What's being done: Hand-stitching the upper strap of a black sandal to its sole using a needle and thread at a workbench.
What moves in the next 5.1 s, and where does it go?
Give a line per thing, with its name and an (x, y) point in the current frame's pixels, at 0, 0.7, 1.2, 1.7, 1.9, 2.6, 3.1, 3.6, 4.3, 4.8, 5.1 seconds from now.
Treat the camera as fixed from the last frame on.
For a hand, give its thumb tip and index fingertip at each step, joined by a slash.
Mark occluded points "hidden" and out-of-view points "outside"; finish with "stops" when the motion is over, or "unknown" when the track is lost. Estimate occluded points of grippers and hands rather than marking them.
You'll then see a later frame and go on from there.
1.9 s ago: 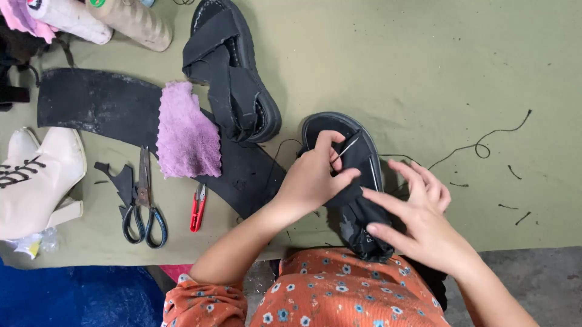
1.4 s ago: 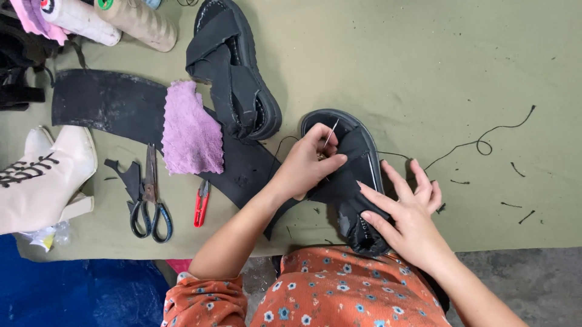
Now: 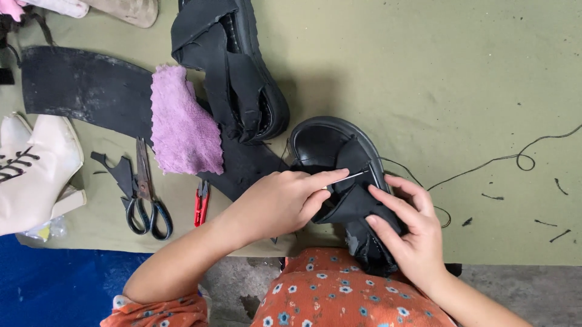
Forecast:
black strappy sandal: (347, 191) (348, 191) (350, 191) (350, 192) (354, 193) (351, 173) (350, 169) (354, 168) (359, 162) (363, 158) (363, 155)
stitching awl with wooden handle: (331, 184) (328, 184) (330, 185) (339, 183) (339, 186) (346, 182) (354, 170) (357, 173) (365, 167) (369, 168) (376, 164)
left hand: (323, 195)/(345, 172) (321, 192)/(348, 173) (323, 192)/(349, 172) (330, 200)/(341, 172) (335, 200)/(315, 203) (343, 196)/(327, 198) (348, 188)/(334, 184) (359, 182)/(340, 191) (359, 183)/(347, 179) (364, 185)/(352, 179) (356, 182)/(356, 178)
right hand: (372, 218)/(374, 190) (370, 218)/(369, 192) (370, 218)/(369, 191) (371, 218)/(373, 192) (370, 220)/(371, 195) (369, 212)/(370, 198) (371, 209)/(370, 196) stops

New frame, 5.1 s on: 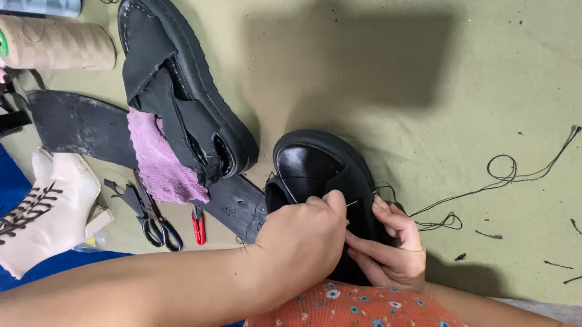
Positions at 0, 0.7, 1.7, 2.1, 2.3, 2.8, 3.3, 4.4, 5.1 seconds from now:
black strappy sandal: (340, 187) (339, 209) (312, 260) (315, 257) (320, 254) (321, 248) (321, 250) (324, 250) (321, 261)
stitching awl with wooden handle: (348, 205) (337, 206) (295, 251) (298, 250) (303, 248) (306, 244) (306, 245) (307, 246) (298, 257)
long black thread: (457, 196) (457, 196) (370, 224) (375, 197) (372, 194) (373, 167) (373, 168) (367, 188) (416, 202)
left hand: (326, 225)/(325, 224) (336, 219)/(316, 221) (295, 259)/(280, 252) (298, 256)/(282, 251) (302, 254)/(285, 248) (306, 252)/(289, 245) (307, 252)/(290, 246) (307, 253)/(290, 249) (309, 265)/(289, 239)
right hand: (351, 245)/(348, 234) (360, 251)/(356, 239) (350, 291)/(341, 285) (353, 245)/(359, 255) (361, 234)/(345, 227) (369, 236)/(370, 241) (358, 230)/(356, 226) (355, 254)/(350, 247) (392, 224)/(379, 213)

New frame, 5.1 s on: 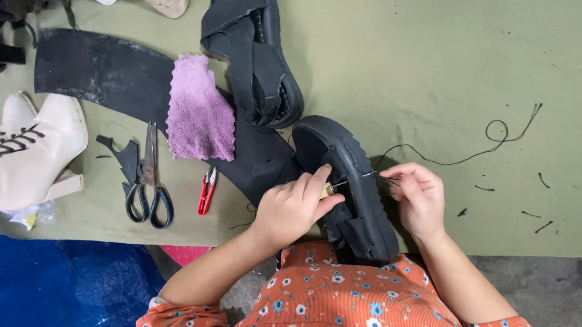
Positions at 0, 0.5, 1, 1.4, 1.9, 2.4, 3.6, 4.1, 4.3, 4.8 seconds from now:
black strappy sandal: (353, 190) (347, 190) (348, 187) (342, 185) (344, 189) (342, 189) (342, 187) (344, 177) (349, 178) (350, 179)
stitching awl with wooden handle: (331, 188) (331, 185) (331, 185) (323, 186) (335, 182) (320, 191) (313, 197) (310, 190) (330, 172) (319, 184)
long black thread: (423, 157) (431, 155) (431, 153) (431, 153) (431, 153) (431, 153) (431, 153) (431, 153) (431, 153) (454, 167)
left hand: (338, 198)/(326, 169) (332, 193)/(321, 170) (332, 195)/(331, 165) (322, 197)/(325, 172) (316, 192)/(334, 175) (320, 200)/(322, 161) (307, 201)/(326, 171) (307, 195)/(317, 164) (322, 184)/(332, 153) (314, 197)/(315, 182)
right hand: (403, 175)/(388, 173) (378, 188)/(376, 182) (347, 211)/(359, 186) (346, 209)/(360, 196) (350, 206)/(364, 199) (347, 207)/(360, 199) (349, 208)/(361, 172) (369, 188)/(389, 154) (378, 175)/(389, 161) (376, 168)/(382, 157)

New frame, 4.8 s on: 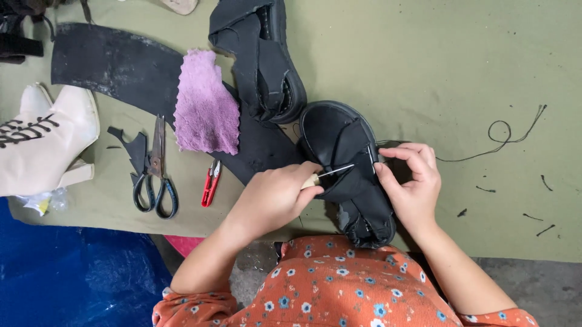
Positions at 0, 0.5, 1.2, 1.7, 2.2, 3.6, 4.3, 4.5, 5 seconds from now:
stitching awl with wooden handle: (318, 177) (327, 168) (328, 177) (321, 165) (323, 160) (330, 171) (346, 134) (347, 134) (336, 140)
long black thread: (450, 161) (449, 157) (452, 148) (446, 146) stops
left hand: (314, 189)/(315, 175) (315, 180)/(315, 174) (317, 184)/(312, 184) (312, 175)/(302, 181) (311, 171)/(309, 165) (328, 169)/(317, 186) (348, 160)/(337, 138) (351, 155)/(340, 139) (331, 143)/(336, 138)
right hand: (376, 163)/(383, 152) (366, 162)/(374, 143) (365, 157)/(371, 143) (367, 155)/(371, 152) (369, 154)/(374, 152) (375, 150)/(376, 151) (372, 149)/(377, 150) (370, 149)/(375, 148) (372, 150)/(383, 153)

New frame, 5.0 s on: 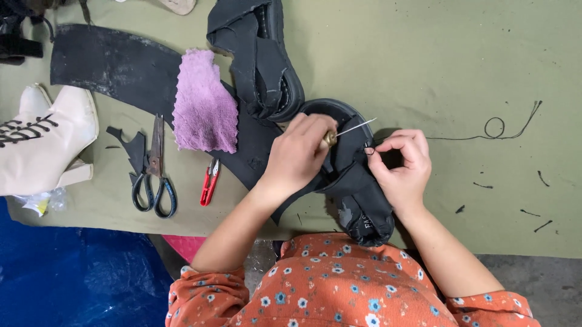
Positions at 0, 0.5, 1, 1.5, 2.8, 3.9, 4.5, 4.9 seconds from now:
stitching awl with wooden handle: (333, 137) (341, 143) (333, 142) (332, 138) (357, 140) (353, 141) (350, 148) (347, 141)
left hand: (328, 140)/(333, 134) (340, 151)/(337, 139) (351, 159)/(352, 152) (330, 142)/(333, 132) (354, 148)/(358, 142) (353, 152)/(361, 142) (352, 159)/(353, 162) (354, 152)/(342, 163)

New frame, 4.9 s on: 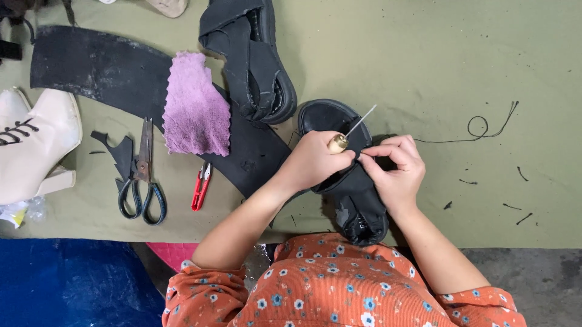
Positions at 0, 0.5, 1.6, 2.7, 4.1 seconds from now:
stitching awl with wooden handle: (341, 142) (335, 145) (341, 151) (312, 158) (349, 160)
left hand: (349, 152)/(336, 163) (341, 163)/(330, 172) (340, 159)/(350, 153) (313, 162)/(320, 144) (350, 165)/(353, 163)
right hand: (361, 153)/(367, 152) (354, 156)/(361, 152) (366, 155)/(372, 156) (375, 157)/(374, 157) (367, 155)/(375, 154)

